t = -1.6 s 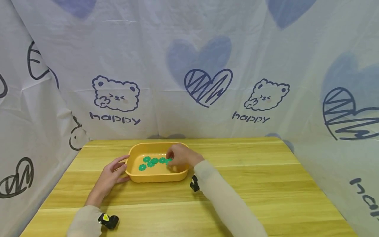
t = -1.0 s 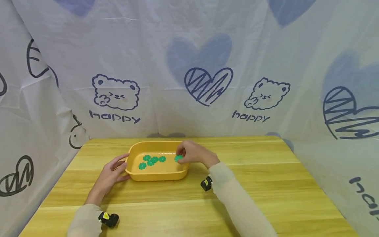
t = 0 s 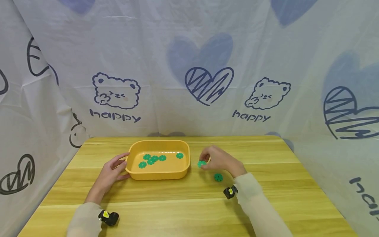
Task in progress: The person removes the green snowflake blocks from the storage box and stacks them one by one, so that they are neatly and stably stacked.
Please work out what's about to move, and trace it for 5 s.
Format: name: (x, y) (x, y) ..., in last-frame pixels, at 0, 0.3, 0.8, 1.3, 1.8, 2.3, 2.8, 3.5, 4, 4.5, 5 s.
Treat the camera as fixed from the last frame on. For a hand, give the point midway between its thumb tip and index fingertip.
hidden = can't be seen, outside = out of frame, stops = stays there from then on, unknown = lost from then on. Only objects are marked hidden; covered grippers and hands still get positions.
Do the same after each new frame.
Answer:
green snowflake block: (202, 164) (209, 166) (215, 172) (219, 175) stops
right hand: (199, 163) (205, 165) (211, 169) (214, 172) (214, 174) stops

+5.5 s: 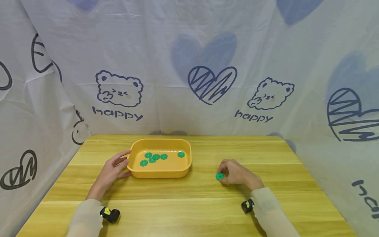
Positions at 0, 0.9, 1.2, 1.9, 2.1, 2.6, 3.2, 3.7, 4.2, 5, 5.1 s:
green snowflake block: (181, 154) (181, 154) (181, 154) (178, 155) (178, 156) (178, 157) (179, 160) (176, 162) (177, 160) (199, 159) (203, 160)
right hand: (216, 175) (206, 162) (188, 154) (175, 154) (175, 155) (176, 152) (180, 156) (175, 159) (176, 158) (196, 158) (200, 159)

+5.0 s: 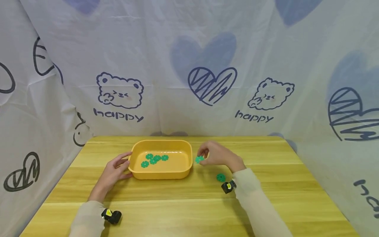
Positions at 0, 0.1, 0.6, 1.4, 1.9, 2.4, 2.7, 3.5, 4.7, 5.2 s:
green snowflake block: (200, 159) (204, 160) (218, 168) (221, 176) stops
right hand: (197, 159) (201, 160) (215, 166) (217, 174) (217, 174) (217, 174) (217, 174) (216, 169) (179, 155) (168, 157)

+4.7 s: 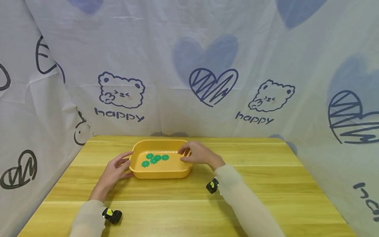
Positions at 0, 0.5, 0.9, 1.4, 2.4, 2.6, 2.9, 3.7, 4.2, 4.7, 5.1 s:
green snowflake block: (165, 157) (165, 157) (165, 157) (166, 161) (166, 168) (166, 168) (169, 167) (169, 164) (176, 159) (198, 162) (210, 167)
right hand: (179, 155) (168, 157) (166, 158) (164, 159) (164, 167) (165, 167) (168, 165) (168, 162) (177, 157) (196, 161) (209, 165)

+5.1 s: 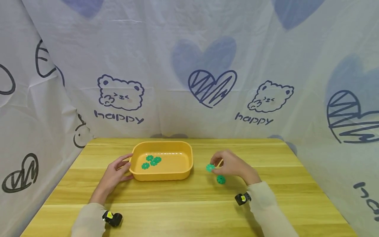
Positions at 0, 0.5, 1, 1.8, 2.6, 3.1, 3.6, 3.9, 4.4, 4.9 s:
green snowflake block: (210, 168) (220, 173) (222, 176) (221, 178) stops
right hand: (209, 166) (217, 171) (220, 173) stops

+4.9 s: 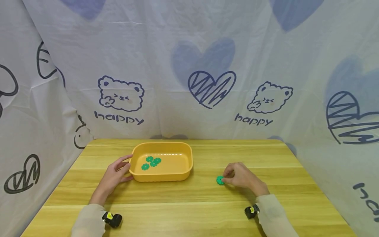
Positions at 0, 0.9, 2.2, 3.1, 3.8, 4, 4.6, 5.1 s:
green snowflake block: (157, 161) (157, 161) (157, 161) (157, 161) (158, 164) (158, 166) (160, 171) (159, 172)
right hand: (219, 176) (217, 178) (202, 160) (163, 159) (160, 160) (159, 163) (163, 165) (160, 168)

